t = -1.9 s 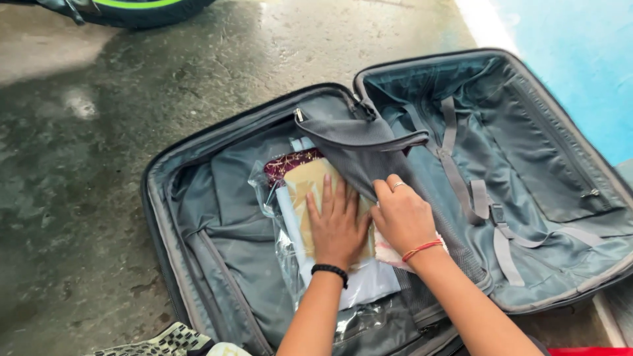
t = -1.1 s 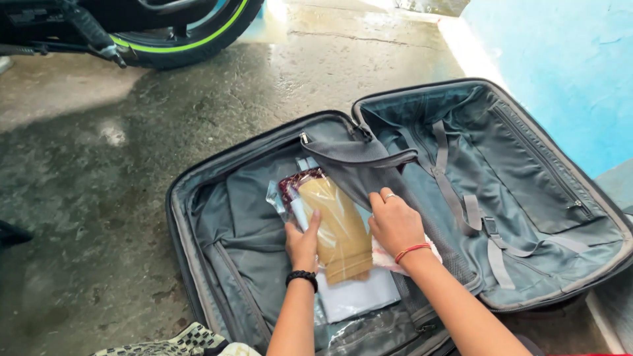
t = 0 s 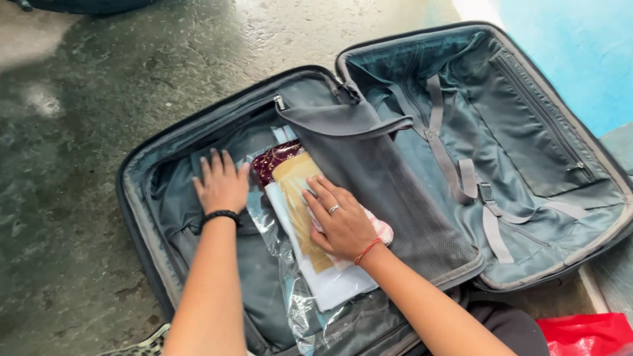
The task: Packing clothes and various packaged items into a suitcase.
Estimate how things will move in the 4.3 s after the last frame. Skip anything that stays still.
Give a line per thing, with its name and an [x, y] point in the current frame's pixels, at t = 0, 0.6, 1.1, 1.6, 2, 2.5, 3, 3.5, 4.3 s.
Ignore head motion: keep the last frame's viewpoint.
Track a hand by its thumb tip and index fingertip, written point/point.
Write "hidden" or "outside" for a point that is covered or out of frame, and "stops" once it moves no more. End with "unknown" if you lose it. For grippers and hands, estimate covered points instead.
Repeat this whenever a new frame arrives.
pink and white striped cloth: [363, 225] [308, 205] [307, 192] [340, 273] [306, 173] [332, 270] [321, 266] [311, 233] [306, 219]
folded mustard fabric with white backing: [309, 208] [260, 230] [266, 240] [255, 227] stops
left hand: [246, 164]/[224, 150] [289, 224]/[282, 193] [284, 217]/[268, 182] [270, 216]/[256, 182] [263, 209]/[251, 181] [258, 210]/[251, 181] [250, 199]/[243, 182] stops
right hand: [313, 223]/[306, 192] [283, 203]/[280, 177] [286, 196]/[276, 162] [315, 306]/[286, 275] [271, 179]/[257, 151] [319, 308]/[288, 296] [289, 297]/[275, 283] [266, 250]/[263, 245] [271, 243]/[261, 233]

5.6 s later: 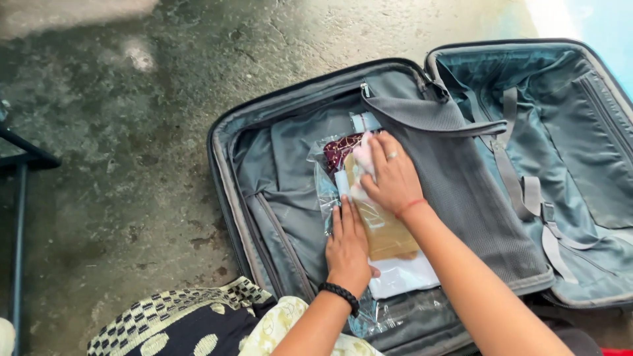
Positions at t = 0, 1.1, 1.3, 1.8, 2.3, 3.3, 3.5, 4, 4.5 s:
pink and white striped cloth: [366, 160] [385, 193] [395, 157] [354, 224] [359, 190] [404, 227] stops
clear plastic packet of folded fabrics: [376, 213] [375, 214] [379, 212] [326, 241] [329, 234] [347, 256] [347, 279] [339, 249] [324, 241]
folded mustard fabric with white backing: [381, 210] [381, 210] [372, 197] [336, 232] [338, 217] [375, 282] [375, 282] [346, 241] [333, 237]
left hand: [374, 278]/[348, 202] [377, 277]/[364, 193] [394, 248]/[363, 183] [287, 221]/[272, 211] [336, 202]/[322, 173] [389, 298]/[396, 294] [417, 279]/[421, 272] [349, 266]/[339, 247] [275, 236]/[255, 223]
right hand: [366, 172]/[375, 135] [386, 207]/[385, 174] [392, 170]/[402, 136] [363, 245]/[353, 205] [339, 188]/[340, 162] [454, 276]/[444, 271] [420, 315]/[407, 311] [346, 258]/[366, 256] [336, 237]/[336, 225]

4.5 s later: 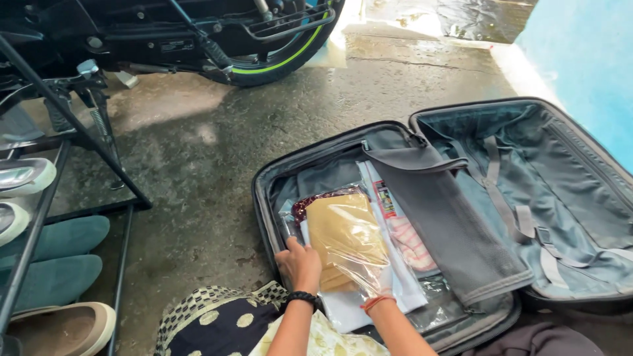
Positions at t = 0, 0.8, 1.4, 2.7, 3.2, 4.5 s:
clear plastic packet of folded fabrics: [344, 253] [338, 259] [362, 264] [347, 259] [343, 243] [356, 239]
folded mustard fabric with white backing: [346, 240] [352, 238] [421, 299] [350, 255] [338, 239] [359, 241]
left hand: [306, 245]/[292, 238] [332, 237]/[309, 221] [380, 266]/[393, 251] [403, 304]/[432, 276] [384, 241]/[376, 218] [352, 228]/[340, 205]
right hand: [355, 252]/[355, 245] [380, 234]/[363, 226] [438, 299]/[426, 259] [360, 266]/[345, 238] [349, 231]/[349, 207] [355, 226]/[354, 202]

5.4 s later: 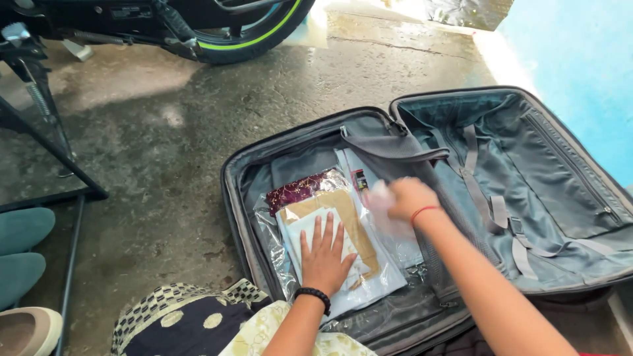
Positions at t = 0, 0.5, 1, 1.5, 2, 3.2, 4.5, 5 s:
pink and white striped cloth: [387, 208] [331, 227] [343, 197] [320, 190] [341, 190] [357, 250] [355, 212] [355, 212]
clear plastic packet of folded fabrics: [326, 242] [325, 237] [326, 239] [316, 234] [320, 234] [321, 243] [333, 235] [333, 235]
cream cloth with green floral print: [287, 338] [287, 338] [287, 338] [287, 338] [287, 338] [287, 338] outside outside
left hand: [355, 255]/[342, 222] [305, 215]/[305, 209] [313, 236]/[306, 215] [313, 214]/[303, 198] [317, 213]/[300, 192] [342, 251]/[324, 224] outside outside
right hand: [393, 210]/[394, 197] [345, 236]/[339, 230] [321, 209]/[324, 183] [304, 204]/[303, 179] [330, 200]/[332, 171] [349, 260]/[349, 230] outside/[235, 353] outside

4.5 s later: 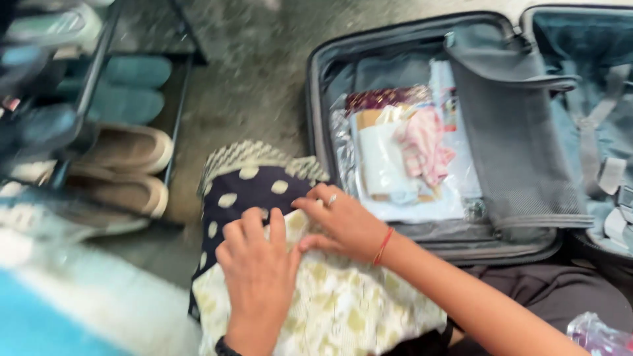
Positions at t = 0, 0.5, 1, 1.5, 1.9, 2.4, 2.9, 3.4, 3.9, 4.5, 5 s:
pink and white striped cloth: [423, 145] [423, 145] [423, 145] [423, 145] [423, 145] [434, 143] [426, 135] [424, 137] [422, 130] [458, 127] [451, 128]
cream cloth with green floral print: [321, 292] [319, 294] [301, 301] [323, 307] [362, 189] stops
left hand: [303, 245]/[279, 209] [274, 238]/[242, 237] [225, 286]/[201, 282] [335, 278]/[318, 228] [392, 189]/[382, 147] [404, 113]/[398, 90] [407, 122]/[402, 97] [402, 122]/[395, 92] [402, 118]/[395, 93] stops
right hand: [302, 246]/[297, 206] outside/[280, 319] outside [329, 257]/[328, 214] [409, 149]/[429, 114] [412, 125]/[427, 97] [422, 99]/[440, 74] [410, 125]/[420, 97] [398, 120]/[399, 91] [429, 102]/[436, 87] [431, 104]/[440, 87]

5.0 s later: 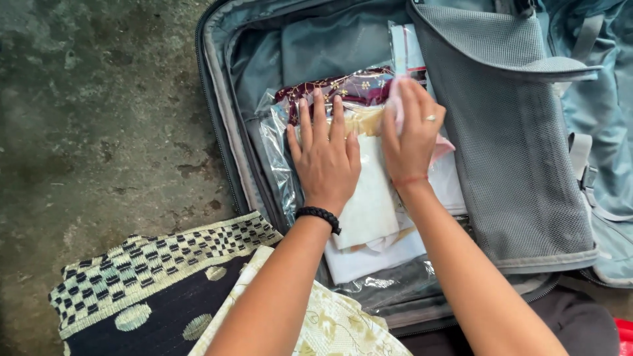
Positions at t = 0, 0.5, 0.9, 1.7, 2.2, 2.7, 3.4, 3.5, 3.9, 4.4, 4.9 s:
pink and white striped cloth: [408, 117] [384, 130] [405, 119] [418, 114] [420, 108] [416, 115] [393, 155] [393, 145] [399, 168] [400, 171] [404, 174]
right hand: [396, 112]/[408, 84] [381, 130]/[386, 93] [388, 123]/[407, 82] [417, 103]/[423, 79] [414, 102]/[419, 80] [411, 108]/[419, 81] [378, 159]/[375, 128] [377, 149]/[376, 119] [379, 168]/[371, 149] [382, 166]/[371, 153] [389, 165]/[381, 148]

